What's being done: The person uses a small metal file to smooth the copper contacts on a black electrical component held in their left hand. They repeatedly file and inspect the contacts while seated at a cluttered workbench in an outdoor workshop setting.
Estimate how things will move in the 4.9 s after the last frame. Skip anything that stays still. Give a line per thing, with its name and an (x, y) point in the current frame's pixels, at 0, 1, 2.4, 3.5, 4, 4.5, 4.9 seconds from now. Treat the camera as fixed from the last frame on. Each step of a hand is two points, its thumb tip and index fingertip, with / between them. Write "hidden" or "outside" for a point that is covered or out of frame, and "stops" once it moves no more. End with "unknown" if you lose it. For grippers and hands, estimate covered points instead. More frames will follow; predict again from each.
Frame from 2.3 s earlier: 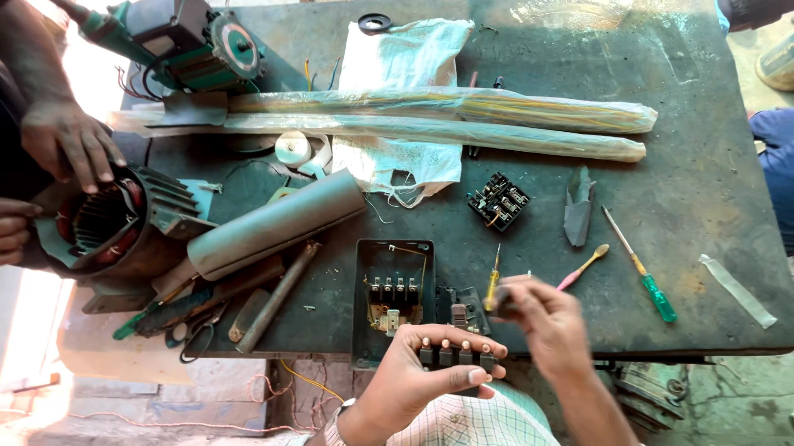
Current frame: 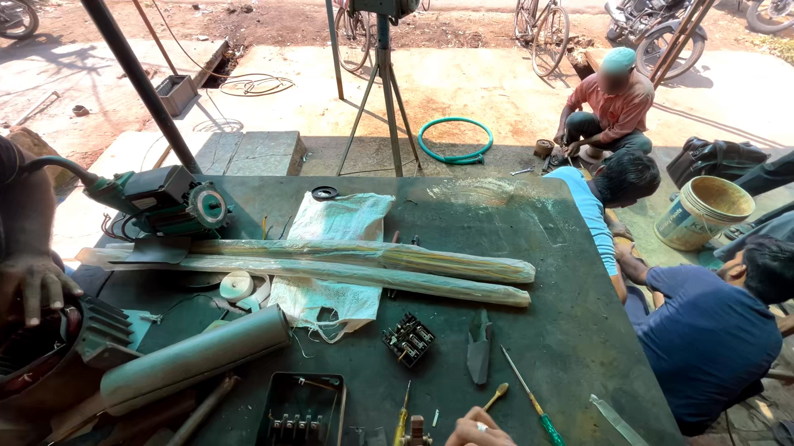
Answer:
right hand: outside/(448, 443) outside outside outside outside outside outside

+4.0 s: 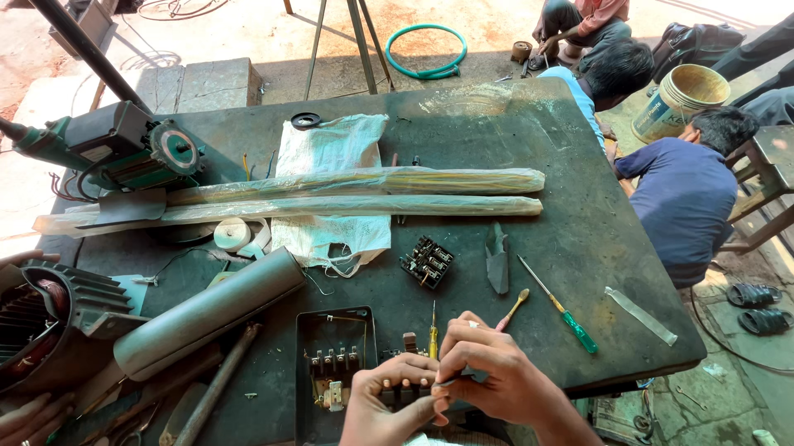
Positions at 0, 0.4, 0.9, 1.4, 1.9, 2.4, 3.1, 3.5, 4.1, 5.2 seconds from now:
black contact block with copper contacts: (407, 395) (412, 398) (414, 402) (420, 410) (423, 389) (423, 386) stops
small flat dark gray abrasive file: (457, 379) (449, 384) (448, 391) (438, 395) (479, 359) (477, 388) (477, 368) (478, 397) (472, 371) (479, 348)
left hand: (445, 401)/(442, 387) (452, 411)/(451, 391) (456, 412)/(453, 390) (465, 416)/(462, 396) (450, 394)/(450, 368) (452, 391)/(453, 370) (456, 393)/(453, 371) (452, 390)/(452, 370) stops
right hand: (428, 396)/(440, 378) (425, 406)/(432, 389) (430, 405)/(431, 386) (432, 403)/(434, 387) (476, 359)/(475, 351) (467, 371)/(466, 359) (464, 387)/(462, 369) (464, 389)/(464, 371) (465, 381)/(463, 364) (456, 366)/(471, 350)

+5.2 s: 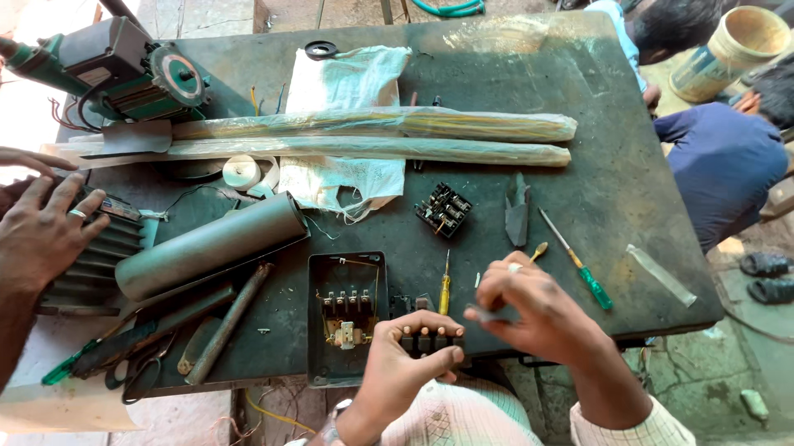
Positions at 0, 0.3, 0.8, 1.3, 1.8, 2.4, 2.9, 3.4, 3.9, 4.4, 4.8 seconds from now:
black contact block with copper contacts: (429, 343) (427, 349) (427, 353) (426, 353) (428, 343) (439, 345) (443, 345) (437, 349) (437, 358) stops
small flat dark gray abrasive file: (496, 315) (505, 318) (500, 320) (501, 323) (480, 341) (485, 332) (494, 342) (469, 340) (459, 346) (449, 351) (441, 356)
left hand: (461, 354)/(461, 334) (457, 354)/(459, 336) (455, 361)/(459, 345) (454, 361)/(459, 344) (454, 354)/(454, 331) (445, 344)/(442, 326) (456, 349)/(450, 335) (459, 357)/(459, 336) (457, 365)/(455, 341) (449, 368)/(449, 346) (449, 376)/(451, 352)
right hand: (469, 330)/(488, 316) (469, 333)/(494, 316) (465, 340)/(492, 323) (460, 342)/(490, 326) (484, 335)/(471, 323) (485, 354)/(484, 312) (493, 337)/(492, 321) (455, 347)/(457, 328) (453, 356)/(458, 338) (445, 355)/(450, 341) (438, 361)/(441, 345)

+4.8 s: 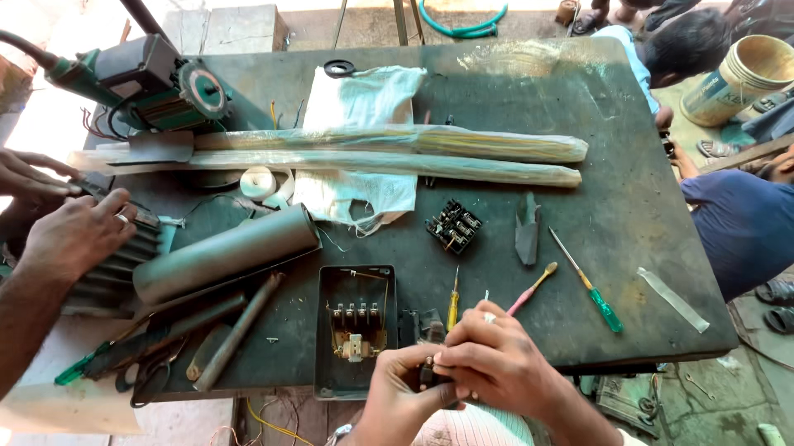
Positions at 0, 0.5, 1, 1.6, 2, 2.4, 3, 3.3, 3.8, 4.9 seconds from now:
black contact block with copper contacts: (439, 374) (438, 371) (436, 366) (443, 364) (446, 373) (452, 392) (459, 397) (457, 390) (460, 397) (455, 390)
small flat dark gray abrasive file: (449, 372) (501, 341) (492, 335) (483, 329) (468, 356) (465, 372) (473, 379) (480, 373) (477, 381) (471, 376)
left hand: (458, 392)/(460, 369) (448, 380)/(451, 361) (457, 377)/(462, 359) (451, 368)/(445, 353) (456, 375)/(461, 350) (466, 391)/(470, 369) (467, 397)/(468, 379) (463, 393)/(462, 374) (471, 397)/(469, 379) (477, 400)/(477, 377)
right hand: (447, 377)/(449, 360) (489, 342)/(491, 331) (462, 346)/(465, 341) (482, 336)/(484, 323) (455, 362)/(462, 349) (449, 383)/(461, 368) (454, 393)/(461, 375) (468, 387)/(471, 369) (460, 393)/(473, 376) (459, 388)/(468, 372)

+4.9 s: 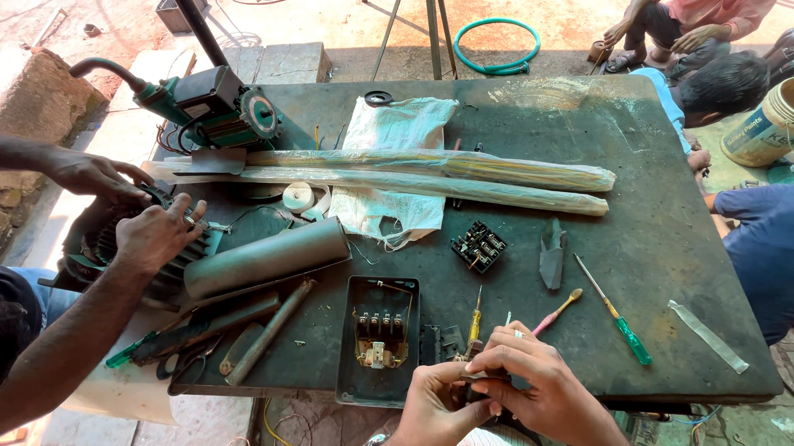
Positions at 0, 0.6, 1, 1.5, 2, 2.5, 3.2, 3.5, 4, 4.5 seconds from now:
black contact block with copper contacts: (471, 395) (471, 392) (472, 391) (468, 393) (466, 387) (459, 389) (468, 393) (465, 380) (465, 364) (461, 361)
small flat dark gray abrasive file: (486, 378) (506, 376) (505, 375) (497, 377) (501, 376) (488, 378) (505, 380) (508, 365) (493, 351) (476, 342)
left hand: (493, 406)/(493, 384) (493, 397)/(495, 379) (491, 398)/(496, 380) (489, 399)/(494, 379) (485, 391)/(484, 370) (481, 395)/(481, 376) (488, 397)/(490, 375) (487, 387)/(490, 363) (485, 370)/(489, 350) (478, 369)/(480, 351)
right hand: (475, 389)/(484, 373) (473, 383)/(496, 374) (466, 382)/(491, 374) (468, 387)/(492, 377) (467, 383)/(488, 373) (465, 388)/(487, 380) (466, 389)/(488, 377) (469, 377)/(487, 364) (472, 363)/(479, 346) (461, 351)/(470, 334)

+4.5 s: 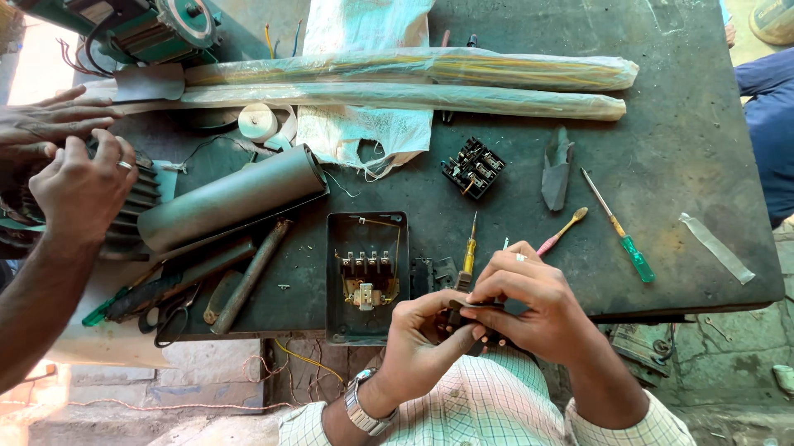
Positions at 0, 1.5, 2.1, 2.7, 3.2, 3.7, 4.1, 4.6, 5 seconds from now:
black contact block with copper contacts: (462, 322) (482, 342) (501, 344) hidden hidden hidden hidden hidden (610, 353)
small flat dark gray abrasive file: (479, 306) (481, 320) (538, 328) (652, 328) (704, 330) (725, 330) (712, 328) (720, 340) (724, 347)
left hand: (481, 330)/(483, 310) (474, 340)/(481, 324) (503, 338)/(512, 314) (538, 335)/(541, 306) (538, 328)/(542, 298) (551, 331)/(557, 304) (554, 330)/(561, 307) (572, 332)/(579, 312) (620, 363)/(620, 331)
right hand: (462, 316)/(472, 298) (475, 332)/(477, 317) (537, 342)/(541, 329) (657, 349)/(663, 333) (692, 354)/(706, 336) (712, 356)/(721, 339) (699, 356)/(713, 337) (709, 370)/(725, 348) (701, 372)/(729, 350)

